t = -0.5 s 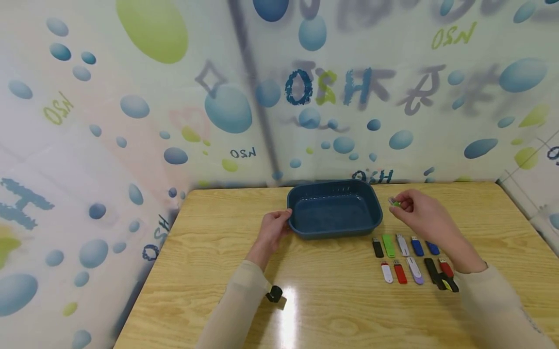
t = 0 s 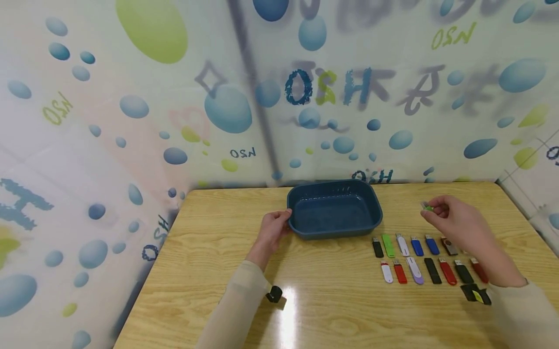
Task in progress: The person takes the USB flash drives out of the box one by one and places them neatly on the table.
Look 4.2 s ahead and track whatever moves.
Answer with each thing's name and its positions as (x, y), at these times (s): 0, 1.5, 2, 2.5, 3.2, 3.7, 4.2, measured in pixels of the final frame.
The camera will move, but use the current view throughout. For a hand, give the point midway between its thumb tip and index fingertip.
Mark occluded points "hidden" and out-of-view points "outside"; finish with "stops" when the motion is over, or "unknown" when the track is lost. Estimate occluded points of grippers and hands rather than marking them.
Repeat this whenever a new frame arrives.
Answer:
green USB flash drive: (429, 207) hidden hidden (479, 246) stops

